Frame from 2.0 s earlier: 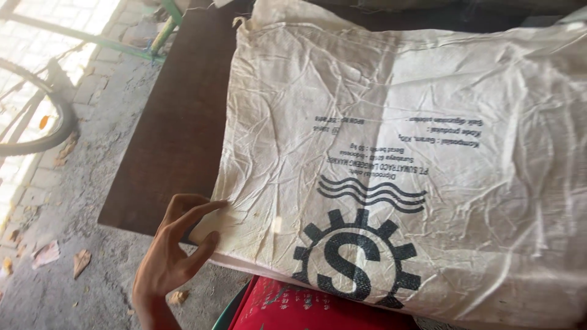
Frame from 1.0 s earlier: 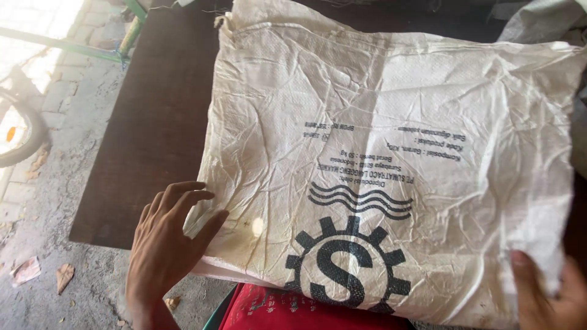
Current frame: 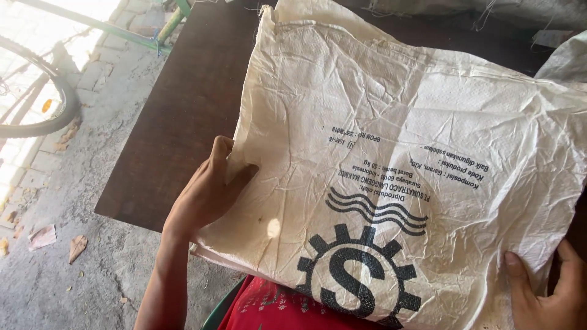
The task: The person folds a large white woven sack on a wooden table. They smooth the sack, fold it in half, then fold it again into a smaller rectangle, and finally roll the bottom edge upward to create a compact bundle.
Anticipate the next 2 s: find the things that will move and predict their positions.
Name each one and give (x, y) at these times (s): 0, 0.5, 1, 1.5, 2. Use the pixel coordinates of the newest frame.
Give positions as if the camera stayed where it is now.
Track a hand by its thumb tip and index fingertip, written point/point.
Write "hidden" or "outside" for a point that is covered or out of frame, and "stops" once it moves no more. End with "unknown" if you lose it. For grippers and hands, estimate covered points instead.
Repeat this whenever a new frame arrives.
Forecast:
left hand: (255, 169)/(236, 153) (248, 163)/(231, 125) (358, 136)/(355, 77) (331, 113)/(326, 91) (332, 79)/(322, 41)
right hand: (507, 258)/(548, 248) (528, 260)/(551, 246) (457, 153)/(481, 108) (477, 144)/(497, 113) (464, 114)/(492, 81)

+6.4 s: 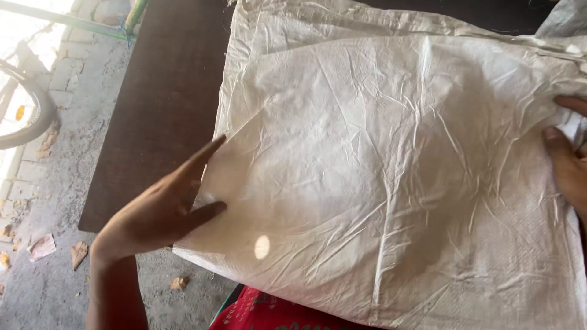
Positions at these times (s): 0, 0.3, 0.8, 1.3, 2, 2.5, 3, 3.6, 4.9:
plain white woven sack: (390, 179) (391, 177) (390, 176) (383, 178) (377, 193) (376, 193) (375, 201) (362, 187) (363, 192)
stack of folded white sacks with gear logo: (367, 26) (367, 26) (367, 26) (367, 26) (226, 70) (223, 78) (226, 77) hidden (269, 43)
left hand: (224, 208)/(226, 138) (233, 132)/(224, 85) (248, 118)/(229, 69) (289, 265)/(284, 183) (191, 227)/(168, 198) (189, 229)/(182, 222) (168, 235)/(154, 212) (93, 260)/(150, 191) (154, 162)/(188, 155)
right hand: (544, 129)/(553, 100) (550, 124)/(565, 94) (561, 128)/(576, 96) (461, 296)/(481, 229) (518, 264)/(562, 250) (501, 260)/(521, 248) (505, 263)/(527, 251) (505, 259)/(519, 228) (508, 225)/(509, 200)

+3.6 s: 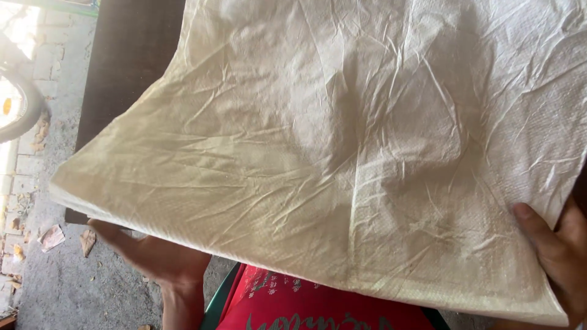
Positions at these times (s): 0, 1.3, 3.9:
plain white woven sack: (358, 142) (361, 154) outside
stack of folded white sacks with gear logo: hidden (250, 2) (220, 20)
left hand: (88, 233)/(140, 163) (144, 137)/(180, 131) unknown
right hand: (511, 208)/(525, 177) (514, 177)/(515, 153) outside

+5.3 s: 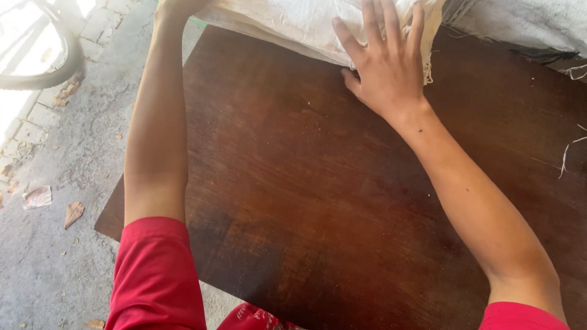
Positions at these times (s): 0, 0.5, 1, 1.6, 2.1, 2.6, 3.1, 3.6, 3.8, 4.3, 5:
plain white woven sack: (307, 16) (312, 23) (312, 48) (317, 220) (379, 223) (429, 262) (443, 278) (501, 304) (479, 277) (464, 274) (449, 252)
stack of folded white sacks with gear logo: (293, 42) (298, 57) (314, 53) (334, 48) (334, 48) (334, 48) (334, 48) (334, 48) (334, 48) (334, 48) hidden
right hand: (344, 70)/(341, 22) (347, 63)/(362, 6) (418, 86)/(421, 66) (520, 296)/(575, 255) outside outside outside outside outside outside outside

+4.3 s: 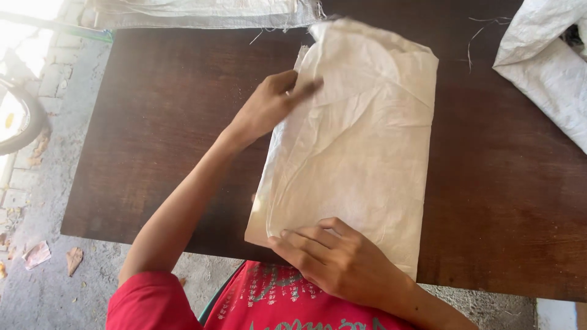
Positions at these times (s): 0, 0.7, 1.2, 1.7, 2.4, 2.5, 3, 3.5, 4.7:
plain white woven sack: (353, 151) (350, 148) (346, 141) (349, 143) (352, 141) (348, 140) (344, 145) (344, 142) (338, 146)
left hand: (312, 78)/(303, 84) (316, 128)/(292, 116) (301, 112)/(292, 100) (300, 117)/(292, 97) (337, 227)/(343, 173) (336, 228)/(343, 174) (334, 235)/(344, 181) (336, 234)/(345, 182) (306, 183)/(302, 143)
right hand: (297, 261)/(281, 235) (357, 249)/(360, 215) (344, 256)/(349, 196) (345, 244)/(347, 193) (345, 225)/(352, 175) (345, 225)/(351, 175) (352, 212)/(354, 161) (377, 133)/(374, 85) (295, 39)/(305, 39)

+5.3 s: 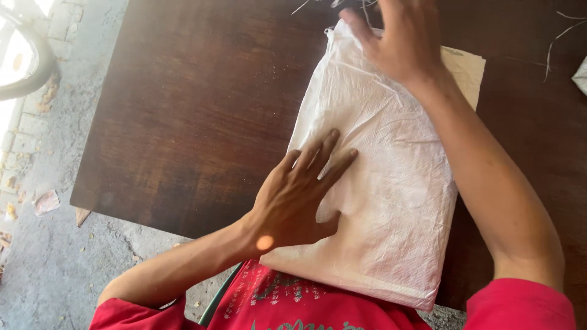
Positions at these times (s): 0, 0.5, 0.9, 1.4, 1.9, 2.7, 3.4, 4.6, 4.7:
left hand: (337, 212)/(349, 146) (340, 218)/(341, 133) (381, 142)/(379, 100) (383, 134)/(381, 68) (380, 136)/(362, 59) (339, 81)/(318, 47) (322, 49)/(315, 50) (324, 42)/(318, 31) (324, 42)/(319, 29)
right hand: (349, 22)/(371, 5) (382, 110)/(386, 66) (380, 116)/(388, 57) (411, 74)/(440, 62) (425, 53)/(447, 51) (366, 141)/(376, 97) (357, 156)/(362, 106) (304, 246)/(278, 206) (304, 246)/(278, 206)

